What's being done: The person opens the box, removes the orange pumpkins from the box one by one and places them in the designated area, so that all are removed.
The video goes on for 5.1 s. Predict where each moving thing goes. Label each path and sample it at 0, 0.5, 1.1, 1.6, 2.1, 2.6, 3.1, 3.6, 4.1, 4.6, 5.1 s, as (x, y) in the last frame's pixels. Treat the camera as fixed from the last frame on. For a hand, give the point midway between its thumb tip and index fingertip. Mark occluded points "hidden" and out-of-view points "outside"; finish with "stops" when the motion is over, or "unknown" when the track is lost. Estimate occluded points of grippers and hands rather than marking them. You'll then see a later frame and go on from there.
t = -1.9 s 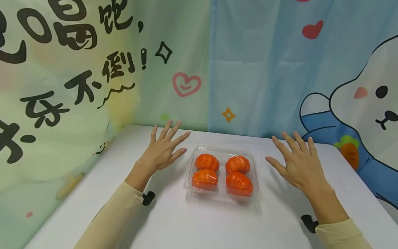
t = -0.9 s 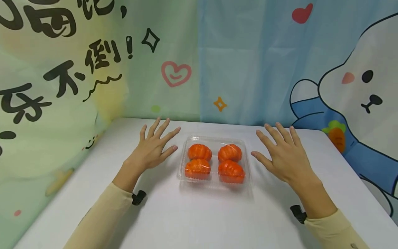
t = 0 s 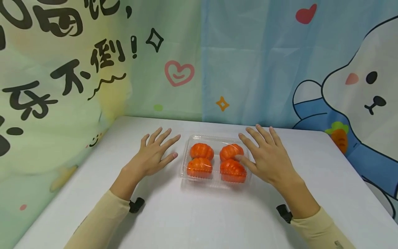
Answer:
left hand: (184, 144) (185, 150) (185, 156) (184, 160) (184, 165) (185, 169) (185, 169) stops
right hand: (243, 146) (228, 149) (215, 154) (203, 161) (196, 167) (194, 172) (193, 174) (195, 177) (196, 175) (200, 173) (199, 169)

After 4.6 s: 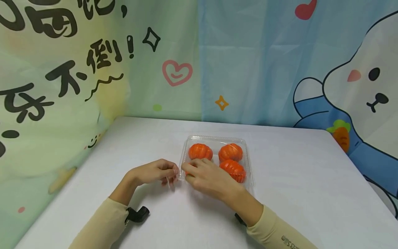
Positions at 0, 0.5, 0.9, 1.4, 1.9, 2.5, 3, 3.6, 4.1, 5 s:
clear plastic clamshell box: (215, 162) (215, 161) (215, 159) (214, 157) (214, 156) (217, 155) (214, 155) stops
right hand: (198, 174) (197, 170) (198, 168) (198, 165) (197, 166) (201, 163) (211, 166) (228, 166) (236, 164) (236, 166)

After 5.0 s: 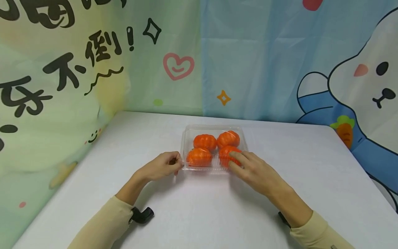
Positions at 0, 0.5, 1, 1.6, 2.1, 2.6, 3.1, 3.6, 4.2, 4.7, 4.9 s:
right hand: (237, 164) (236, 159) (238, 157) (240, 157) (249, 152) (253, 136) (257, 130) (259, 125) (258, 124) stops

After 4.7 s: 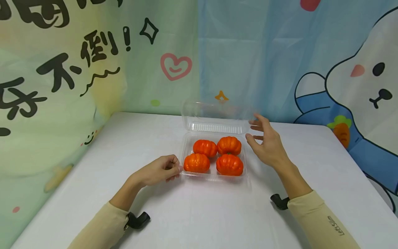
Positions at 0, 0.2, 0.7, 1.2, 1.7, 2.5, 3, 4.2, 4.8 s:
right hand: (254, 124) (253, 125) (251, 125) (249, 126) (247, 129) (244, 133) (246, 134) (241, 144) (236, 157)

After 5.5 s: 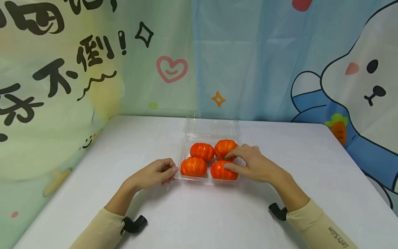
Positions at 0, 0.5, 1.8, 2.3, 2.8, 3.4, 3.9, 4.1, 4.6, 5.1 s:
small orange pumpkin: (225, 170) (224, 170) (228, 163) (232, 158) (247, 149) (258, 145) (266, 144) (268, 143) (273, 136) (268, 135)
right hand: (229, 163) (229, 164) (235, 161) (241, 158) (254, 152) (265, 149) (272, 147) (273, 146) (277, 138) (273, 136)

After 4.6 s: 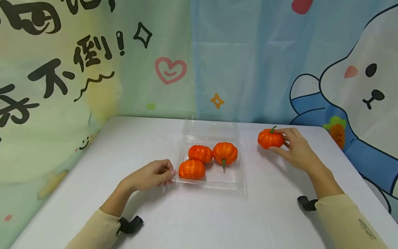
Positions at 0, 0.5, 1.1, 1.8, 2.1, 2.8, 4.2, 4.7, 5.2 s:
right hand: (276, 140) (271, 139) (272, 137) (275, 136) (275, 136) (261, 135) (228, 149) (226, 155) (228, 163)

